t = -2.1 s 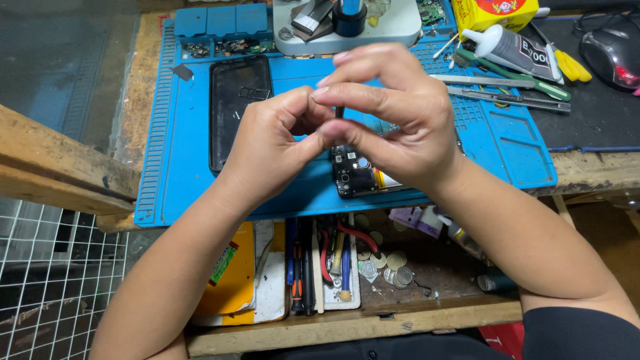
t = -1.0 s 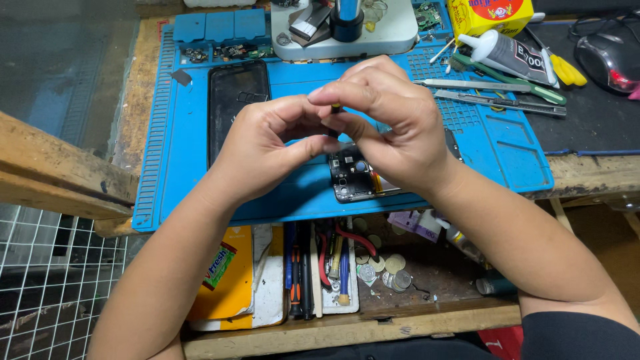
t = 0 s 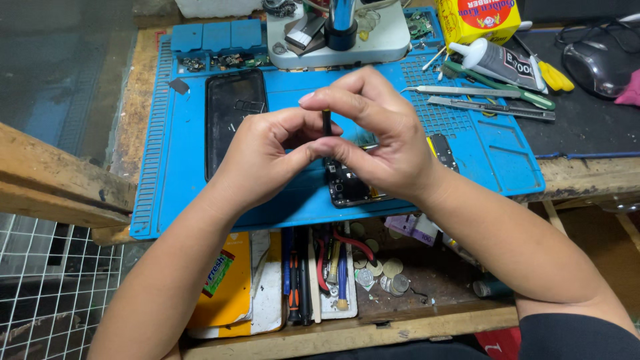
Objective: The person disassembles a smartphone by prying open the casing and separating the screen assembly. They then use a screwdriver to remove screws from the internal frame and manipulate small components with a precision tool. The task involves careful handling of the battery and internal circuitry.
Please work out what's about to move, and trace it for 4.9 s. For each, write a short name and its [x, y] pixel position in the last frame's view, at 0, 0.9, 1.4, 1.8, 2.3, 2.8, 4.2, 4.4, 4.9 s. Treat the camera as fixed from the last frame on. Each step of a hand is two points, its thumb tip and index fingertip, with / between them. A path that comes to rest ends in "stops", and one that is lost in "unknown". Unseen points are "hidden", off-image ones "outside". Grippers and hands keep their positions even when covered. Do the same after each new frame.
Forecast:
black and yellow precision screwdriver: [327, 124] [334, 118] [372, 103] [375, 127] [355, 141] [356, 151] [339, 149] [337, 147] [344, 144]
left hand: [327, 150]/[326, 134] [315, 164]/[318, 153] [289, 134]/[285, 129] [235, 107]/[238, 104] [298, 123]/[298, 116] [310, 131]/[313, 120] [334, 171]/[335, 115] [332, 165]/[332, 106] [333, 167]/[328, 98]
right hand: [321, 144]/[311, 104] [326, 136]/[323, 87] [352, 123]/[378, 59] [360, 147]/[372, 84] [345, 160]/[349, 103] [352, 168]/[347, 128] [335, 154]/[335, 136] [335, 162]/[329, 139] [342, 145]/[338, 123]

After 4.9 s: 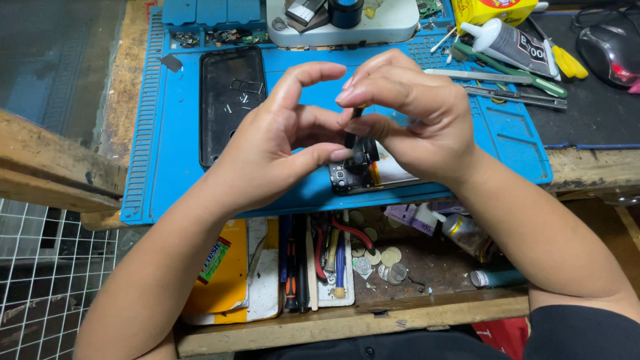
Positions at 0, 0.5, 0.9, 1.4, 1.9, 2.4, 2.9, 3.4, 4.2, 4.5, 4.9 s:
black and yellow precision screwdriver: [353, 128] [349, 133] [349, 126] [354, 130] [349, 131] [351, 126] [372, 105] [388, 100] [383, 98] [364, 111] [354, 119]
left hand: [340, 152]/[336, 76] [354, 151]/[342, 80] [340, 153]/[337, 58] [344, 157]/[344, 62] [345, 159]/[346, 67] [306, 96]/[310, 81] [327, 146]/[334, 127] [341, 159]/[336, 146] [239, 88]/[235, 84] [312, 129]/[303, 124] [320, 110]/[312, 110]
right hand: [351, 129]/[348, 103] [336, 159]/[341, 116] [345, 139]/[340, 113] [343, 150]/[344, 118] [338, 156]/[335, 109] [342, 147]/[335, 104] [360, 130]/[379, 65] [372, 122]/[412, 54] [367, 118]/[398, 59] [351, 132]/[365, 81] [342, 140]/[348, 96]

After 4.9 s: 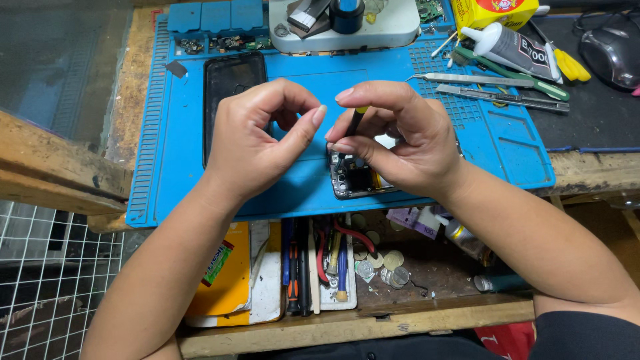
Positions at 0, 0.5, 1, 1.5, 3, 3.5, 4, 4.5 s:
black and yellow precision screwdriver: [354, 124] [344, 141] [342, 136] [341, 131] [336, 147] [333, 143] [337, 130] [340, 139]
left hand: [321, 115]/[313, 115] [313, 123]/[321, 114] [315, 125]/[323, 113] [316, 126]/[324, 115] [340, 169]/[339, 138] [332, 160]/[341, 98] [331, 159]/[339, 98] [324, 175]/[331, 149]
right hand: [342, 144]/[349, 101] [329, 159]/[329, 123] [326, 160]/[306, 147] [328, 143]/[326, 115] [323, 168]/[318, 124] [326, 166]/[315, 119] [336, 156]/[319, 112] [339, 156]/[328, 125]

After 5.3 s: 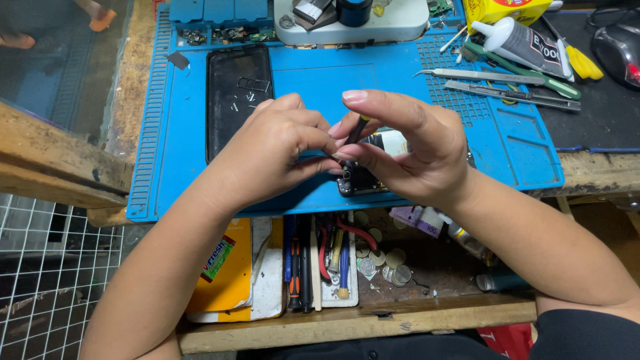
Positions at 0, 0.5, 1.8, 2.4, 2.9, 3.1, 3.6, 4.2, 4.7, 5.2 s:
black and yellow precision screwdriver: [355, 134] [380, 101] [354, 140] [347, 153] hidden hidden hidden hidden hidden [343, 149]
left hand: [334, 173]/[335, 156] [243, 95]/[241, 96] [338, 202]/[336, 152] [347, 201]/[348, 126] [342, 196]/[352, 127] [337, 195]/[347, 129] [342, 195]/[346, 133] [342, 200]/[341, 143] [341, 210]/[344, 133] [340, 212]/[340, 143]
right hand: [346, 151]/[353, 97] [359, 123]/[398, 56] [337, 157]/[339, 107] [333, 180]/[335, 131] [326, 186]/[327, 141] [324, 193]/[321, 150] [331, 169]/[330, 138] [333, 170]/[317, 155] [338, 168]/[337, 142] [340, 160]/[326, 139]

